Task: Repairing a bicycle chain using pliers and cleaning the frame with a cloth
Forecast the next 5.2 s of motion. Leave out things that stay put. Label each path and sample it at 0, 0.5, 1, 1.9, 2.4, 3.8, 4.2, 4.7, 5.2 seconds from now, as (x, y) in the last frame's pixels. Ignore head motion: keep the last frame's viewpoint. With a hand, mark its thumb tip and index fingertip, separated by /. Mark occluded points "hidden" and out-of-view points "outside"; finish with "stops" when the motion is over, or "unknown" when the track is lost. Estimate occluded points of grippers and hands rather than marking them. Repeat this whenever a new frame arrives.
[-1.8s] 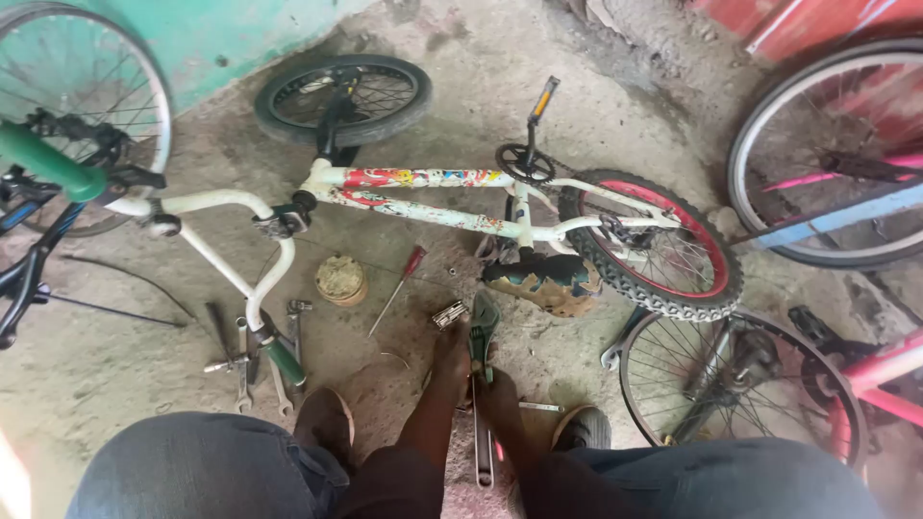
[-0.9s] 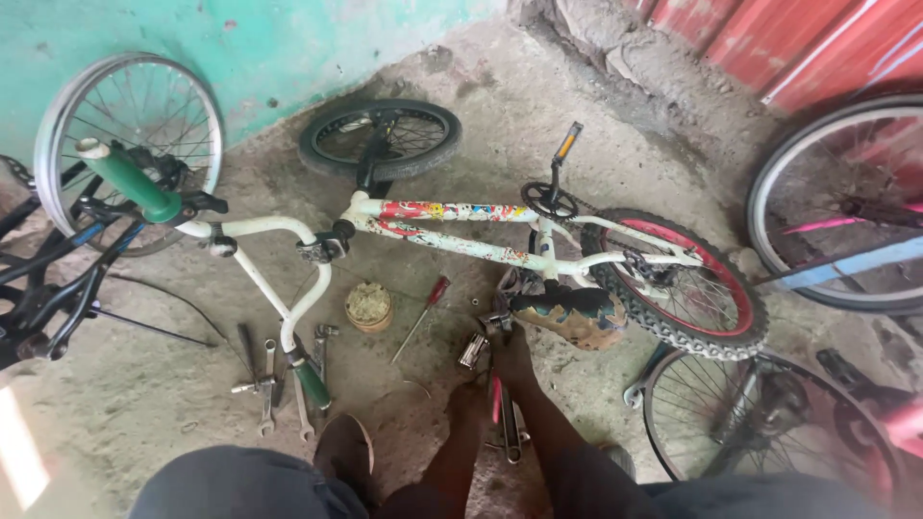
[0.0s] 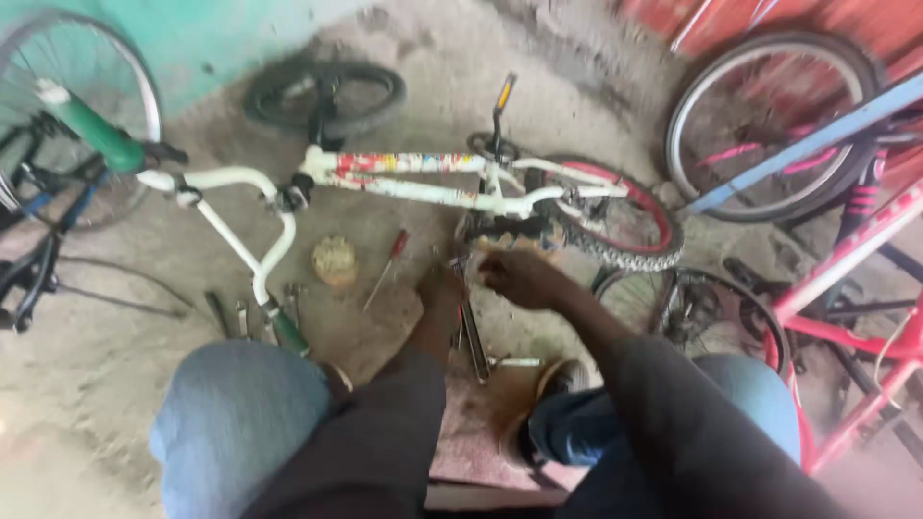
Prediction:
left hand: (445, 265)/(450, 270) (460, 246)/(465, 246) (443, 263)/(441, 259) (456, 313)/(439, 324) (433, 318)/(431, 326) (467, 268)/(475, 265) (489, 229)/(485, 215) (493, 223)/(498, 225) (491, 228)/(498, 229)
right hand: (482, 266)/(479, 261) (515, 283)/(510, 269) (480, 263)/(498, 222) (508, 234)/(541, 222) (515, 226)/(537, 217) (536, 242)/(547, 251) (548, 244)/(560, 254) (590, 186)/(590, 191) (557, 199)/(564, 207)

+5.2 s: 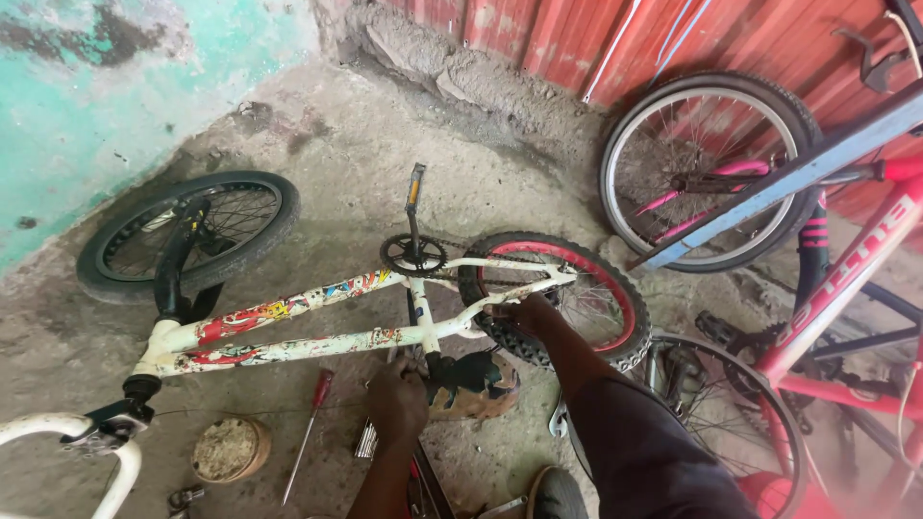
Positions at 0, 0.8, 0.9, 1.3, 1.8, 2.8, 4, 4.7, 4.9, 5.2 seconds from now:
large adjustable wrench: (430, 483) (430, 483) (430, 483) (430, 483) (430, 483) (405, 468) (465, 464) stops
red-handled pliers: (397, 456) (397, 456) (397, 456) (396, 452) (405, 476) hidden (448, 439) stops
left hand: (409, 381)/(420, 379) (344, 410)/(348, 414) (349, 480)/(351, 486) (383, 479)/(386, 474) (370, 464)/(381, 474) (380, 508)/(362, 492) (372, 488)/(356, 480) (329, 472)/(335, 490) (267, 497)/(280, 507) (348, 483)/(347, 477)
right hand: (493, 312)/(505, 314) (531, 359)/(535, 364) (508, 428)/(511, 429) (400, 481)/(404, 467) (415, 462)/(421, 464) (408, 514)/outside outside/(409, 516) outside outside (438, 479)/(414, 491)

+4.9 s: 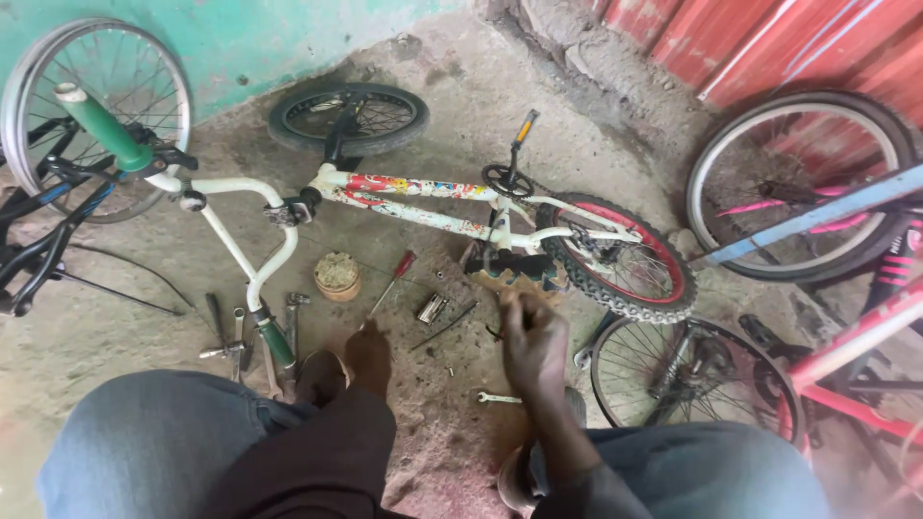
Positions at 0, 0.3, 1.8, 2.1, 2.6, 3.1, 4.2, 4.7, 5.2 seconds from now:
thin black cable: (493, 333) (486, 336) (565, 243) (511, 248) (532, 212) (551, 249) (479, 285) (489, 273) (473, 221)
left hand: (375, 319)/(378, 333) (439, 323)/(435, 323) (527, 249)/(536, 249) (480, 233)/(486, 251) (476, 218)/(482, 242) (518, 261)/(537, 247) (487, 243)/(486, 251) (475, 259)/(478, 266) (447, 195)/(456, 215)
right hand: (506, 295)/(502, 332) (533, 301)/(518, 300) (624, 233)/(605, 228) (582, 224)/(558, 223) (562, 230)/(564, 219) (530, 275)/(544, 278) (510, 256)/(504, 254) (501, 259)/(510, 267) (512, 247)/(508, 254)

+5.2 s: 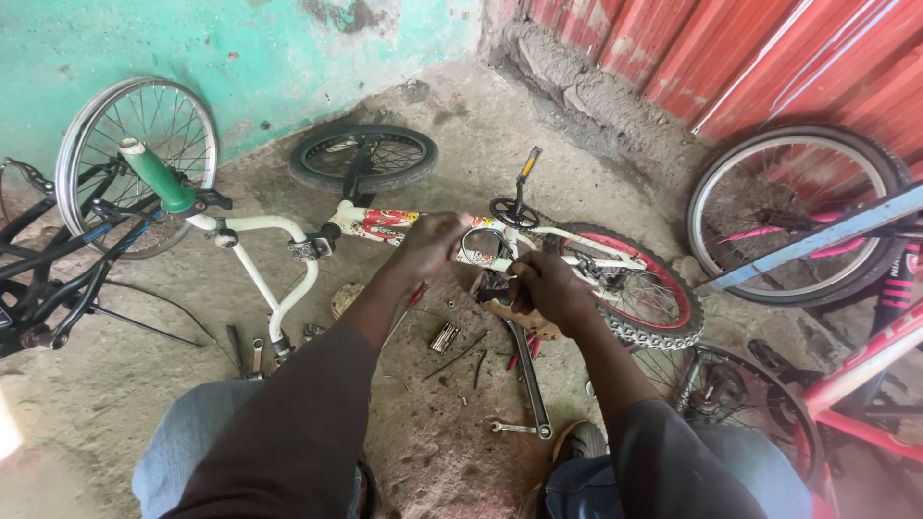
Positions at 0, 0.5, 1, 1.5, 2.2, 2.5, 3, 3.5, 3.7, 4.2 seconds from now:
round tan grease tub: (348, 301) (348, 301) (348, 301) (348, 301) (348, 301) (348, 301) (352, 291) (461, 352) stops
thin dark metal rod: (456, 356) (456, 356) (456, 356) (452, 359) (445, 364) (463, 406) stops
left hand: (461, 222)/(468, 239) (421, 282)/(421, 291) (431, 367)/(428, 362) (475, 407)/(477, 406) (423, 348)/(417, 348) (438, 343)/(433, 326) (372, 300)/(333, 283) (454, 356)/(440, 348) (440, 355)/(435, 347) (445, 332)/(444, 331)
right hand: (520, 269)/(517, 275) (705, 265)/(654, 206) (481, 387)/(476, 390) (476, 389)/(473, 393) (457, 379)/(453, 387) (464, 376)/(464, 375) (456, 378)/(451, 375) (479, 326)/(471, 337) (470, 330)/(478, 326) (490, 328)/(470, 350)

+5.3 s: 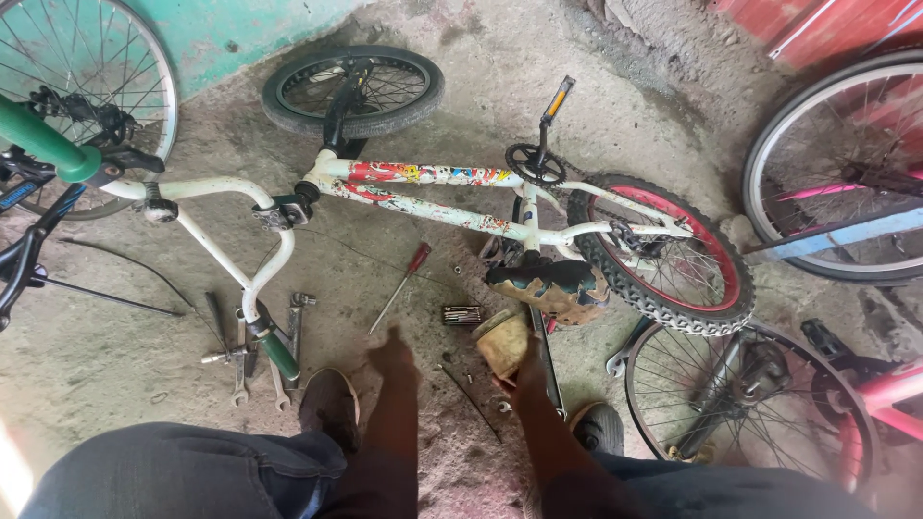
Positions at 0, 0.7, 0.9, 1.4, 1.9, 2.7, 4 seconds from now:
red-handled pliers: (534, 328) (534, 328) (534, 328) (534, 328) (534, 328) (529, 338) (526, 234)
round tan grease tub: (503, 343) (400, 310) (396, 317) stops
thin dark metal rod: (470, 401) (468, 386) (469, 386) (495, 371) (494, 357) hidden (521, 358)
small metal chain piece: hidden hidden hidden hidden (403, 379) hidden (454, 173)
left hand: (407, 341)/(393, 343) (417, 317)/(365, 308) (413, 347)/(416, 383) (402, 375)/(401, 374) (409, 376)/(409, 381) (457, 358)/(454, 368) (445, 170)/(448, 172)
right hand: (534, 330)/(514, 346) (488, 408)/(486, 405) (493, 416)/(493, 405) (485, 391)/(499, 390) (468, 378)/(468, 375) (543, 332)/(547, 350) (525, 271)/(497, 287)

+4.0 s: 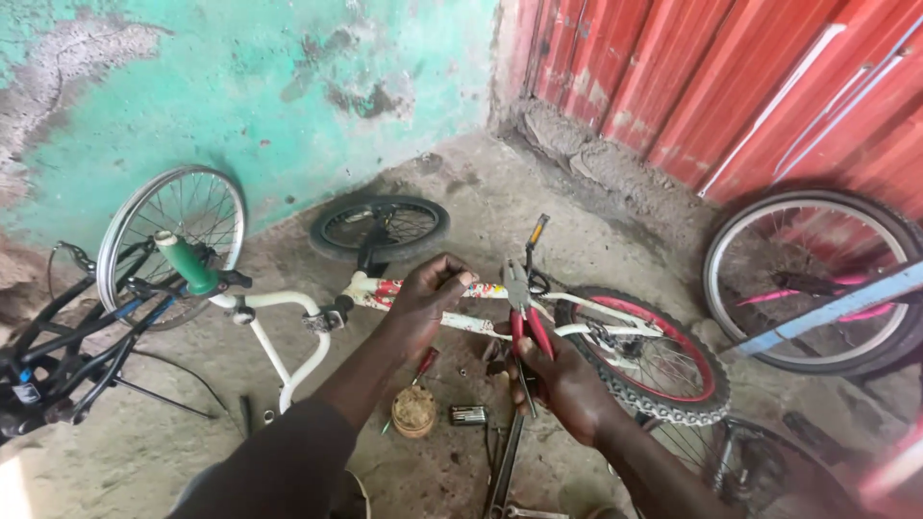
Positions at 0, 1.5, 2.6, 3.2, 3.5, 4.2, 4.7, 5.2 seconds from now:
red-handled pliers: (522, 310) (507, 302) (511, 313) (517, 306) (496, 319) (505, 323) (502, 328) (509, 309)
left hand: (469, 277)/(471, 278) (458, 261)/(457, 262) (461, 280)/(451, 282) (455, 264)/(456, 270) (460, 268)/(462, 270) (466, 277)/(459, 279) (471, 282)/(458, 285) (468, 276)/(469, 282)
right hand: (524, 337)/(507, 351) (522, 339)/(539, 295) (522, 343)/(529, 297) (528, 348)/(527, 363) (511, 362)/(504, 380) (522, 366)/(519, 367) (509, 366)/(499, 378) (510, 347)/(489, 350)

